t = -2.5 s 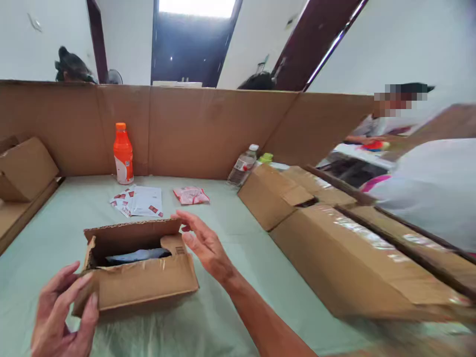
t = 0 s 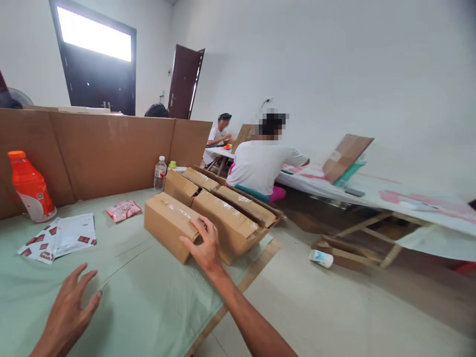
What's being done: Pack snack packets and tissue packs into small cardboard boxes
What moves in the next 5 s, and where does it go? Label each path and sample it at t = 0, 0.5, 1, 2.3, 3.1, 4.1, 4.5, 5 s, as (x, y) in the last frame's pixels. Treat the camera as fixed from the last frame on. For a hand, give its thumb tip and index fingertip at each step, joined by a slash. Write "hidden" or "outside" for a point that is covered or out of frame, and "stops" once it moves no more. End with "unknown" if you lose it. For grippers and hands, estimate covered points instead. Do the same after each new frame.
small taped cardboard box: (175, 226) (165, 201) (167, 206) stops
pink snack packet: (123, 210) (123, 210) (123, 210) (113, 225) (99, 233) (98, 233) (97, 232) (94, 230)
left hand: (95, 290)/(95, 276) (103, 295)/(107, 284) (104, 300)/(110, 288) (106, 317)/(113, 297) (111, 312)/(113, 300) (108, 314)/(112, 298) (105, 313)/(112, 296) (103, 305)/(110, 290)
right hand: (183, 236)/(187, 221) (168, 206)/(176, 196) (165, 238)/(173, 225) (122, 226)/(118, 217) (111, 234)/(113, 228) (111, 233)/(110, 228) (110, 233)/(108, 228) (104, 234)/(104, 226)

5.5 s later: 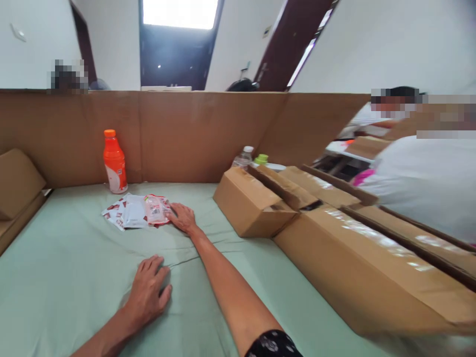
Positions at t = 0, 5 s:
pink snack packet: (158, 209) (179, 221)
right hand: (168, 215)/(167, 207) (139, 230)/(138, 224)

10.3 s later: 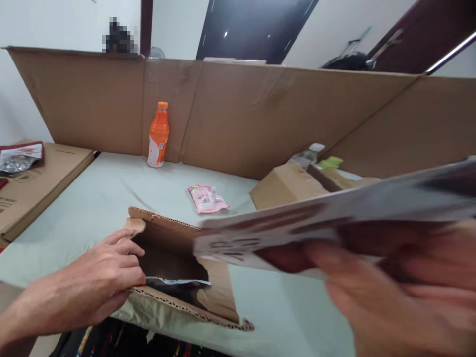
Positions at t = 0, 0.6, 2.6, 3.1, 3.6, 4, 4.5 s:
small cardboard box with torn flaps: (182, 270) (184, 275) (190, 273) (189, 280) (188, 286) stops
pink snack packet: (207, 199) (207, 199) (311, 174) (231, 216) (200, 229) (188, 241) (158, 251)
white packet with dark red squares: hidden (175, 243) (170, 252) (176, 263) (180, 272) (174, 274) (169, 279)
left hand: (131, 280)/(135, 300) (126, 283)/(136, 301) (139, 278)/(154, 280) unknown

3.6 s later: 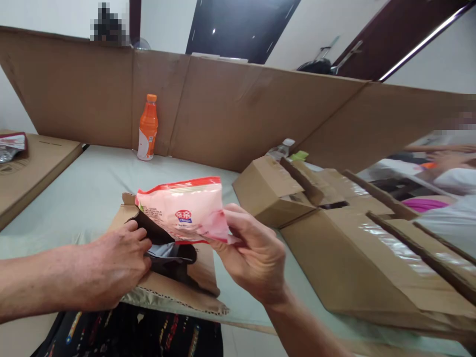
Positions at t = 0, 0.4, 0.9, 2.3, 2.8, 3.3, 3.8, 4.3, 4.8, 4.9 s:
small cardboard box with torn flaps: (175, 266) (174, 267) (173, 265) (142, 242) (254, 244) (308, 243) stops
pink snack packet: (184, 211) (174, 224) (148, 237) hidden hidden hidden hidden hidden hidden hidden
white packet with dark red squares: (167, 253) (162, 255) (157, 259) hidden hidden hidden hidden hidden hidden hidden
left hand: (125, 279)/(132, 280) (127, 280)/(143, 283) (130, 287)/(138, 288) unknown
right hand: (207, 229)/(199, 225) (203, 234)/(184, 235) (174, 242)/(158, 244) (172, 294)/(175, 238) (292, 274)/(301, 253) (342, 264)/(392, 256) (191, 265)/(191, 245) (197, 277)/(197, 257) (203, 287)/(202, 266) (204, 287)/(202, 266)

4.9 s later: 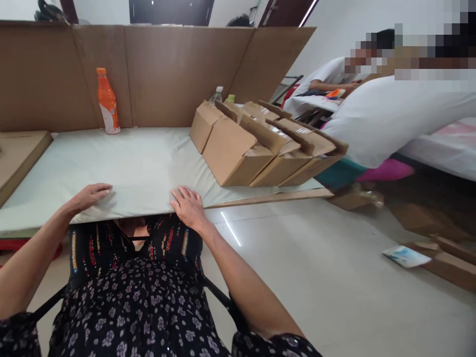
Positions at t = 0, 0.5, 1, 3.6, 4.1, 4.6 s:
right hand: (172, 201)/(171, 192) (171, 201)/(169, 192) (171, 202)/(168, 194) (170, 198)/(167, 191) (172, 201)/(170, 191) (226, 182)/(220, 176)

